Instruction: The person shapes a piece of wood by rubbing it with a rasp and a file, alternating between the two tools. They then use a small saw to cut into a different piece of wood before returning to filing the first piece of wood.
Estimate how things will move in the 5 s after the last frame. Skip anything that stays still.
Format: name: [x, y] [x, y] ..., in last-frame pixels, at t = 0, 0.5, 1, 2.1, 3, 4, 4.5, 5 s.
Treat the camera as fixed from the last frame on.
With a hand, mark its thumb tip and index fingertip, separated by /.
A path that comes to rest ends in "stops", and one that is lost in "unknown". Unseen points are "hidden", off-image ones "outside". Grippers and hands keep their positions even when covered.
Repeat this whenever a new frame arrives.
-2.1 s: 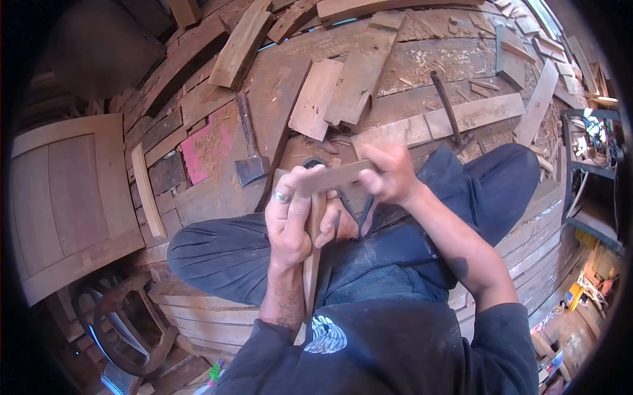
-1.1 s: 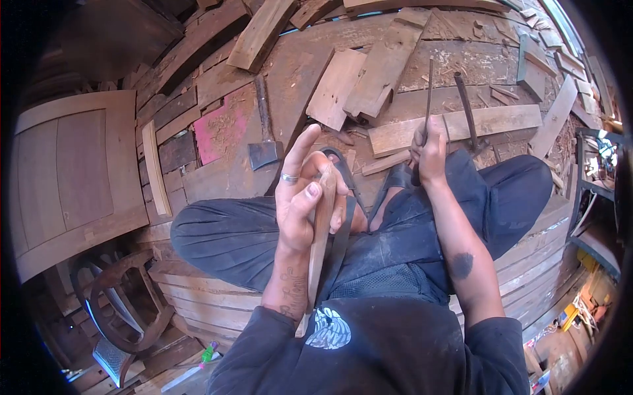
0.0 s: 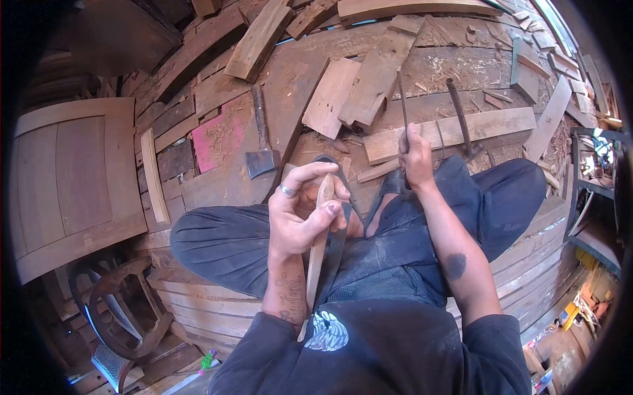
flat metal rasp: [405, 117] [317, 170] [324, 159] [353, 159] [361, 182] [375, 204] [360, 179] [363, 181]
pointed wooden stick: [318, 247] [313, 260] [315, 263] hidden hidden hidden hidden hidden
left hand: [335, 204]/[327, 157] [313, 195]/[331, 192] [311, 192]/[302, 167] [323, 201]/[324, 154] [345, 217]/[349, 166] [369, 215]/[364, 177] [360, 200]/[359, 172] [356, 207]/[350, 173]
right hand: [412, 125]/[408, 155] [348, 179]/[357, 180] [351, 174]/[357, 164] [382, 176]/[385, 175] [371, 198]/[359, 184] [401, 217]/[405, 205] [391, 192]/[395, 191] [387, 194]/[391, 193]

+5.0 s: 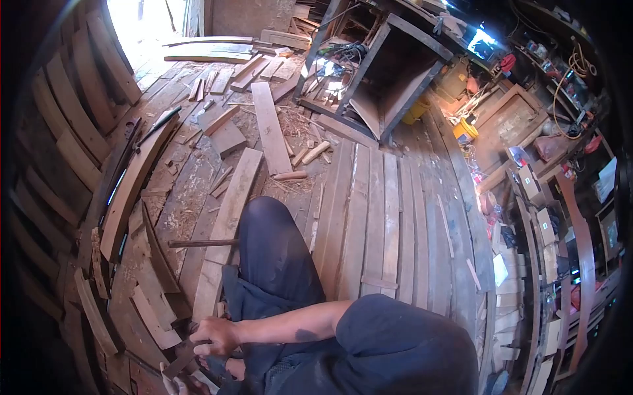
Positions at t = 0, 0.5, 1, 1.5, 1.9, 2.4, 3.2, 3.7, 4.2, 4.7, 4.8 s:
flat metal rasp: [183, 361] [183, 366] [199, 367] [204, 372] [194, 358] [196, 370] [196, 375] [184, 352] [192, 360] [194, 372] [187, 360]
left hand: [179, 381]/[170, 367] [175, 383]/[166, 365] [198, 376]/[185, 359] [190, 378]/[176, 359] [192, 381]/[173, 362] [192, 380]/[179, 361] [197, 378]/[179, 363] [177, 387]/[167, 372] [178, 384]/[173, 370] [186, 382]/[180, 366] [174, 391]/[167, 375]
right hand: [197, 354]/[204, 348] [197, 358]/[197, 353] [195, 359]/[200, 351] [195, 365]/[201, 352] [194, 356]/[200, 347] [193, 364]/[198, 354] [192, 367]/[197, 356] [190, 353]/[200, 346] [193, 358]/[202, 349] [191, 364]/[197, 354] [190, 363]/[195, 351]

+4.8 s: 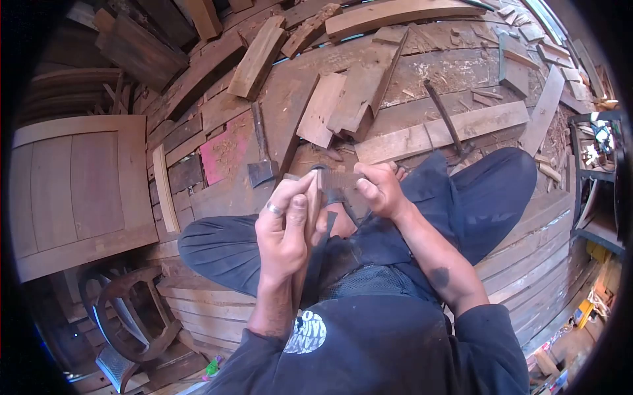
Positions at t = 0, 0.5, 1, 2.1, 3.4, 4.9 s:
flat metal rasp: [342, 180] [399, 131] [317, 193] [329, 183] [337, 182] [325, 186]
pointed wooden stick: [307, 249] [301, 253] [301, 265] [312, 263] [306, 259] [307, 259]
left hand: [300, 196]/[314, 173] [309, 204]/[307, 171] [310, 198]/[312, 173] [321, 200]/[322, 181] [318, 193]/[322, 171] [331, 207]/[326, 186]
right hand: [348, 187]/[358, 180] [403, 141]/[386, 167] [336, 194]/[348, 185] [351, 192]/[358, 189] stops

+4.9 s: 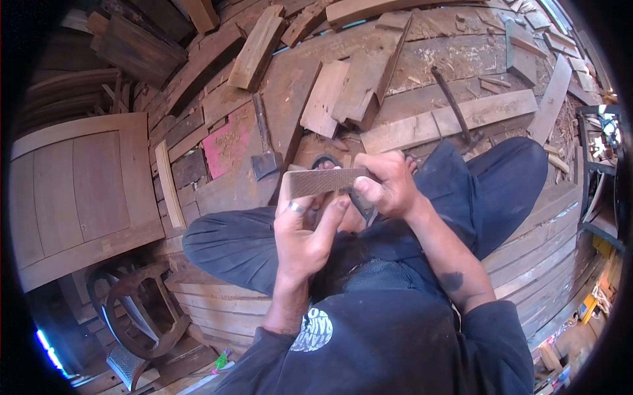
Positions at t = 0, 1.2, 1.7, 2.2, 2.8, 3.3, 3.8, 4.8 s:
flat metal rasp: [329, 181] [315, 185] [340, 160] [323, 197] [343, 209] [340, 222] [317, 177] [401, 116]
pointed wooden stick: [313, 259] [317, 261] [315, 256] [323, 266] [326, 269] [333, 264] [309, 251] [304, 245]
left hand: [337, 204]/[331, 181] [334, 201]/[322, 169] [330, 206]/[322, 178] [339, 210]/[337, 180] [339, 222]/[348, 189] [341, 217]/[344, 184] [303, 200]/[314, 169] [308, 189]/[313, 161]
right hand: [355, 183]/[365, 181] [342, 191]/[361, 182] [358, 175]/[373, 171] [353, 192]/[372, 184] [364, 202]/[371, 187] [358, 206]/[364, 195] [346, 185]/[356, 180] [409, 123]/[401, 154]

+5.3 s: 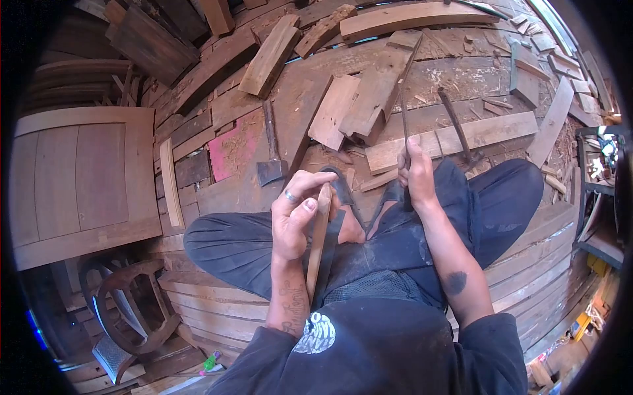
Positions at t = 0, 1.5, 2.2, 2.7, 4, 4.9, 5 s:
flat metal rasp: [405, 130] [397, 124] [381, 132] [328, 192] [338, 209] [380, 168] [359, 177]
pointed wooden stick: [316, 247] [308, 249] [309, 249] [316, 268] [321, 269] [316, 253] [316, 256]
left hand: [312, 201]/[329, 170] [304, 204]/[313, 159] [316, 209]/[320, 173] [338, 209]/[336, 187] [326, 230]/[329, 194] [319, 220]/[323, 181] [318, 213]/[329, 192]
right hand: [413, 138]/[406, 170] [406, 140]/[400, 169] [390, 153]/[389, 174] [352, 207]/[368, 197] [364, 215]/[383, 209] [394, 190]/[406, 197] [384, 195]/[399, 200]

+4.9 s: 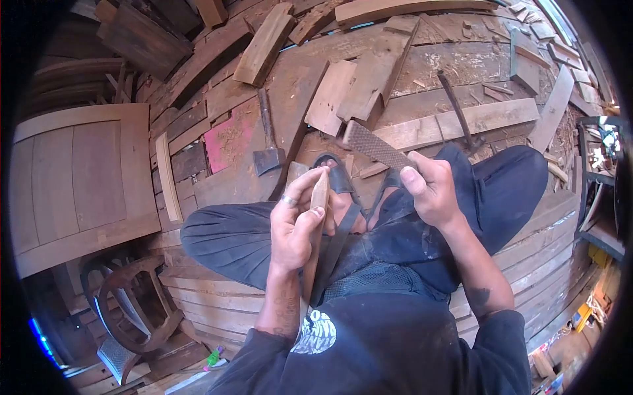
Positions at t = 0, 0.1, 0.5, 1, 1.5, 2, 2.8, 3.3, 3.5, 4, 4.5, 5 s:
flat metal rasp: [381, 151] [358, 160] [340, 180] [348, 184] [330, 190] [333, 184] [428, 119] [395, 102] [322, 130] [300, 156] [351, 163] [323, 157]
pointed wooden stick: [315, 242] [315, 245] [316, 258] [311, 266] [329, 264] [337, 256] [304, 230] [304, 228] [302, 227] [327, 224] [315, 205] [331, 230]
left hand: [317, 207]/[321, 166] [316, 200]/[327, 177] [324, 192]/[339, 204] [314, 195]/[330, 208] [338, 195]/[351, 218] [344, 192]/[358, 210] [320, 190]/[305, 149] [307, 176]/[319, 157] [299, 168]/[324, 174] [329, 171]/[346, 192] [316, 159]/[340, 181] [363, 183]/[364, 197]
right hand: [396, 173]/[409, 181] [385, 179]/[401, 184] [362, 191]/[378, 191] [365, 195]/[384, 186] [365, 199]/[379, 191] [369, 192]/[382, 184] [424, 143]/[421, 146] [416, 152]/[416, 154] [378, 180]/[381, 171] [364, 178]/[382, 174] [392, 177]/[409, 175] [377, 181]/[395, 176]

